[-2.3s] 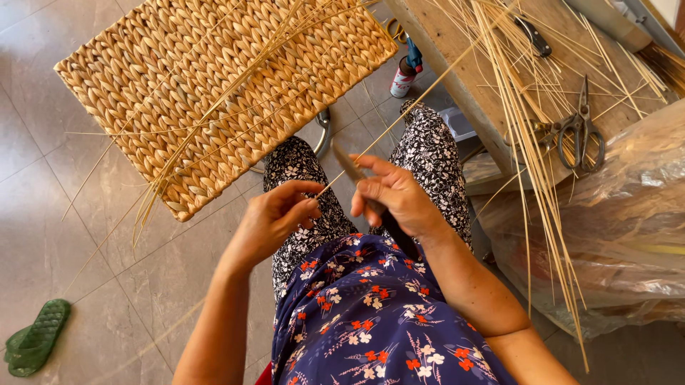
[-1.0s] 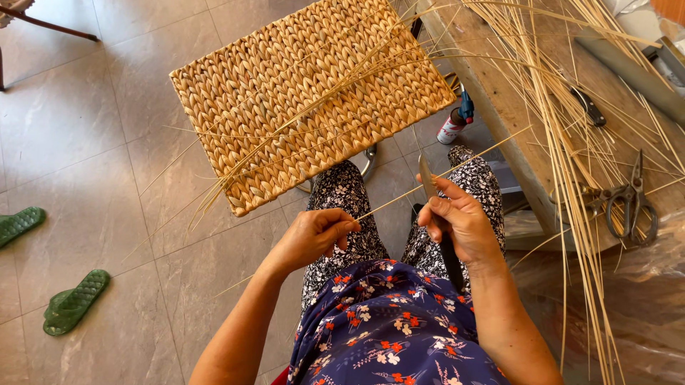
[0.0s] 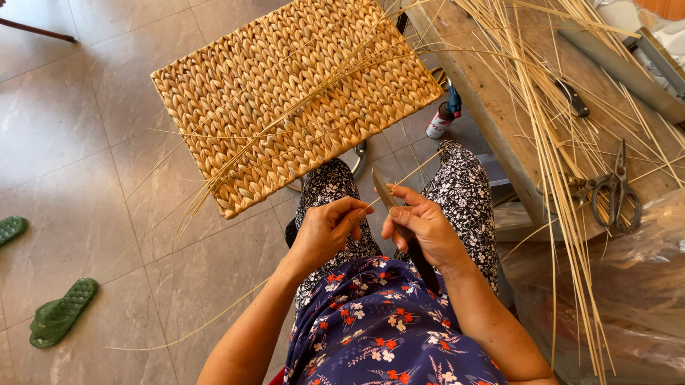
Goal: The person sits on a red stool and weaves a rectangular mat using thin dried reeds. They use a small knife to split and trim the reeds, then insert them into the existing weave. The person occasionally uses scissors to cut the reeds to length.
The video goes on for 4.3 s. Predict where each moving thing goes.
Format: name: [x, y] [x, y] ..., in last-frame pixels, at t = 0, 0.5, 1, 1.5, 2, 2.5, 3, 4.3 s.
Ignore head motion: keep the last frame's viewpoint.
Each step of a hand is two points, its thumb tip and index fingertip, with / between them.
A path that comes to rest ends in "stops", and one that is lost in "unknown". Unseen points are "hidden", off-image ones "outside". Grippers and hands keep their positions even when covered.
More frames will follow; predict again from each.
small black-handled knife: [405, 229] [444, 212] [426, 222] [407, 228] [443, 229] [454, 215] [501, 188] [446, 167]
thin dried reed strip: [300, 257] [274, 264] [290, 254] [320, 255] [312, 250] [357, 247] [344, 174] [258, 70]
left hand: [363, 211]/[371, 212] [332, 220]/[339, 222] [342, 202]/[347, 198] [390, 204]/[377, 193] [384, 180]/[375, 180] [421, 213]/[425, 214] [265, 207]/[273, 200] [291, 41]/[292, 43]
right hand: [395, 209]/[382, 191] [438, 183]/[428, 165] [412, 199]/[415, 178] [395, 222]/[397, 191] [433, 220]/[425, 219] [447, 196]/[444, 194] [522, 154]/[517, 140] [445, 144]/[432, 137]

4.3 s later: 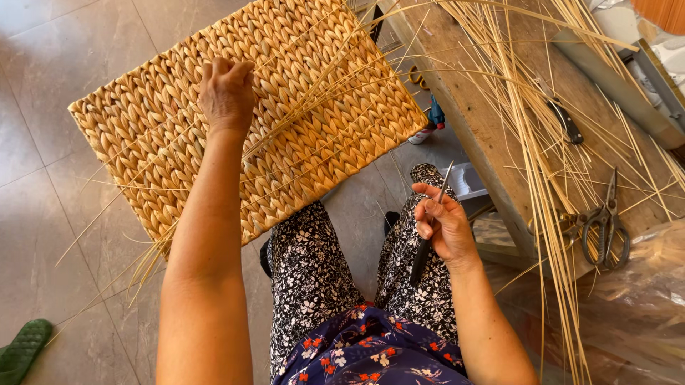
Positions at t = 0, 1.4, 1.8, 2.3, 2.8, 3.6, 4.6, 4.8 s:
small black-handled knife: [431, 225] [435, 237] [437, 279] [457, 304] [481, 308] [410, 326] [413, 322] [436, 310]
thin dried reed strip: [214, 104] [210, 145] stops
thin dried reed strip: hidden [265, 161] [302, 267] [375, 294] [401, 271] [372, 305] [355, 319] [349, 323]
left hand: [250, 69]/[252, 71] [355, 155]/[363, 154] [398, 239]/[388, 238] [368, 303]/[362, 295] [283, 312]/[283, 297] [365, 314]/[365, 307] [358, 323]/[364, 320] [346, 332]/[354, 325]
right hand: [431, 201]/[416, 187] [449, 201]/[423, 188] [449, 250]/[427, 215] [461, 282]/[443, 246] [488, 291]/[471, 252] [396, 314]/[380, 284] [398, 306]/[383, 278] [427, 293]/[412, 263]

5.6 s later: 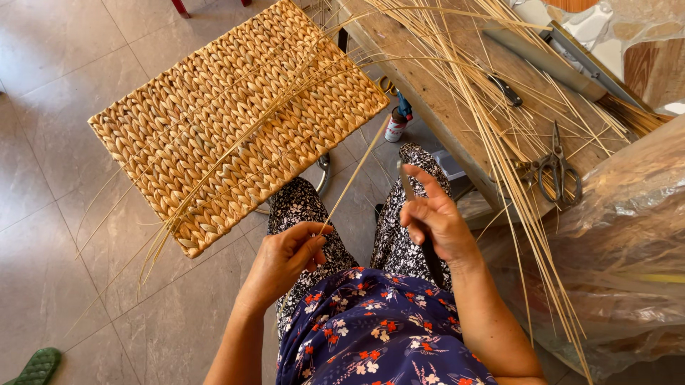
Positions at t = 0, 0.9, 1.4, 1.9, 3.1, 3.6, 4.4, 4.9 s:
small black-handled knife: [420, 222] [383, 244] [401, 225] [447, 207] [439, 201] [507, 193] [418, 224] [387, 241]
thin dried reed strip: [320, 232] [340, 232] [337, 239] [328, 243] [325, 238] [325, 230] [331, 224] [347, 230]
left hand: [322, 237]/[330, 231] [341, 237]/[349, 238] [334, 241]/[343, 246] [324, 244]/[332, 250] [322, 242]/[330, 244] [322, 236]/[329, 239] [334, 227]/[342, 229] [349, 235]/[355, 238]
right hand: [411, 204]/[406, 171] [367, 236]/[354, 214] [389, 210]/[375, 192] [445, 179]/[436, 158] [431, 182]/[426, 147] [527, 160]/[535, 132] [409, 206]/[400, 173] [372, 231]/[359, 208]

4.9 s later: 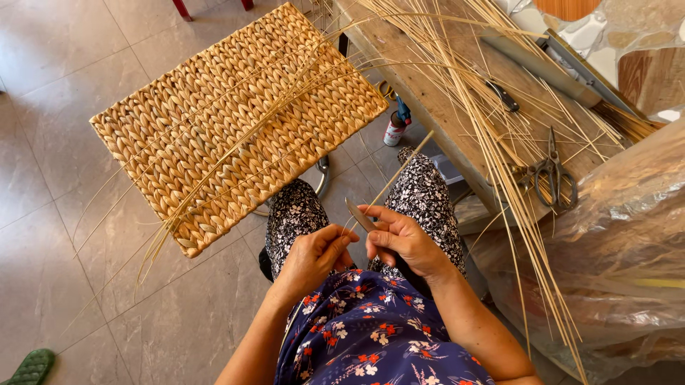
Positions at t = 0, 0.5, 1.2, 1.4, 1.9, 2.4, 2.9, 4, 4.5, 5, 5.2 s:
small black-handled knife: [385, 244] [389, 241] [430, 216] [435, 214] [420, 221] [404, 229] [407, 241] [410, 234] [435, 226] [389, 242] [378, 245]
thin dried reed strip: [346, 233] [347, 235] [337, 240] [330, 243] [306, 223] [204, 188] [122, 161] [343, 251] [406, 195] [354, 205] [356, 211]
left hand: [348, 237]/[354, 241] [349, 237]/[356, 240] [334, 243]/[342, 249] [326, 245]/[335, 251] [306, 227]/[314, 227] [189, 188]/[193, 179] outside [333, 266]/[334, 262] [316, 235]/[350, 250] [337, 231]/[337, 225] [338, 233]/[337, 228]
right hand: [371, 234]/[358, 211] [375, 229]/[362, 206] [423, 196]/[410, 178] [429, 191]/[416, 175] [410, 199]/[401, 176] [388, 209]/[375, 193] [399, 227]/[383, 208] [413, 219]/[392, 182] [439, 207]/[421, 176] [382, 232]/[360, 202] [366, 234]/[347, 212]

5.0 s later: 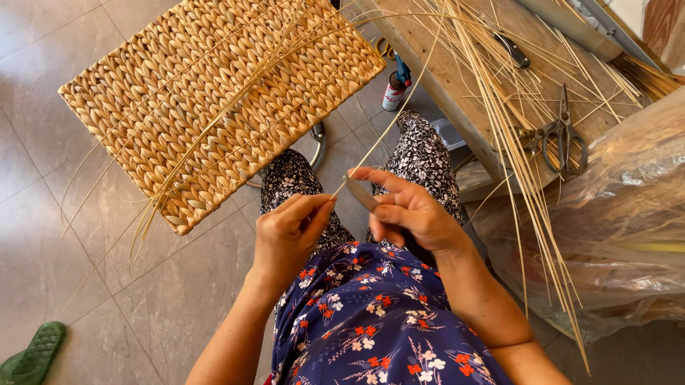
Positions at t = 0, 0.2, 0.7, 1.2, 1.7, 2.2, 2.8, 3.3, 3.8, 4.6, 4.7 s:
small black-handled knife: [385, 217] [374, 220] [379, 210] [385, 206] [395, 196] [377, 208] [407, 189] [373, 215] [400, 192] [389, 203] [398, 194]
thin dried reed strip: [348, 179] [350, 185] [341, 197] [344, 197] [342, 202] [344, 196] [341, 205] [341, 202] [334, 208] [344, 202] [339, 207]
left hand: [330, 206]/[330, 200] [331, 208]/[330, 203] [321, 223]/[323, 216] [311, 239]/[314, 229] [314, 238]/[317, 223] [334, 211]/[339, 204] [304, 241]/[313, 234] [335, 213]/[341, 206] [306, 235]/[313, 227] [333, 216]/[341, 209] [325, 222]/[332, 214]
right hand: [377, 206]/[354, 176] [360, 209]/[340, 186] [367, 196]/[350, 178] [374, 191]/[359, 171] [383, 177]/[369, 166] [365, 196]/[352, 176] [398, 169]/[384, 157] [358, 203]/[343, 190] [389, 171]/[377, 161] [374, 183]/[362, 175] [385, 175]/[373, 165]

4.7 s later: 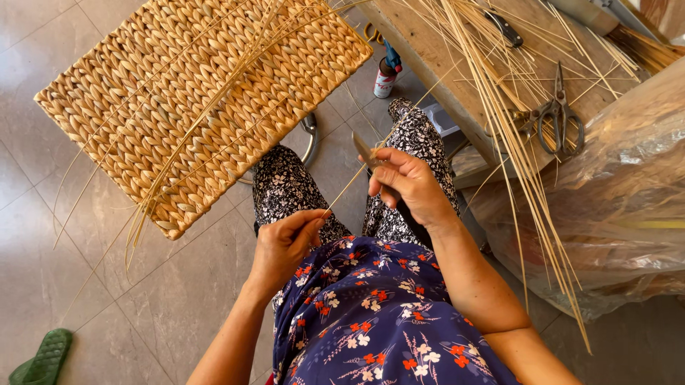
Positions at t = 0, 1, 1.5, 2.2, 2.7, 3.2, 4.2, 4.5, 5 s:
small black-handled knife: [391, 189] [431, 171] [395, 185] [381, 202] [401, 180] [384, 194] [369, 182] [372, 188] [383, 187]
thin dried reed strip: [332, 205] [258, 251] [285, 212] [333, 193] [292, 197] [98, 61] [161, 100] stops
thin dried reed strip: [246, 130] [246, 130] [246, 130] [246, 130] [246, 130] [246, 130] [246, 130] [251, 133] [267, 163]
left hand: [318, 222]/[326, 213] [248, 261]/[260, 256] [276, 217]/[289, 216] [328, 196]/[337, 192] [282, 204]/[286, 197] [78, 66]/[83, 68] [255, 103]/[247, 104] [249, 138]/[241, 136] [322, 142]/[322, 138]
right hand: [376, 170]/[364, 161] [424, 143]/[413, 129] [384, 172]/[384, 136] [366, 189]/[349, 164] [392, 159]/[381, 133] [368, 167]/[355, 157] [351, 160]/[341, 153] [352, 165]/[343, 158] [377, 162]/[351, 144]

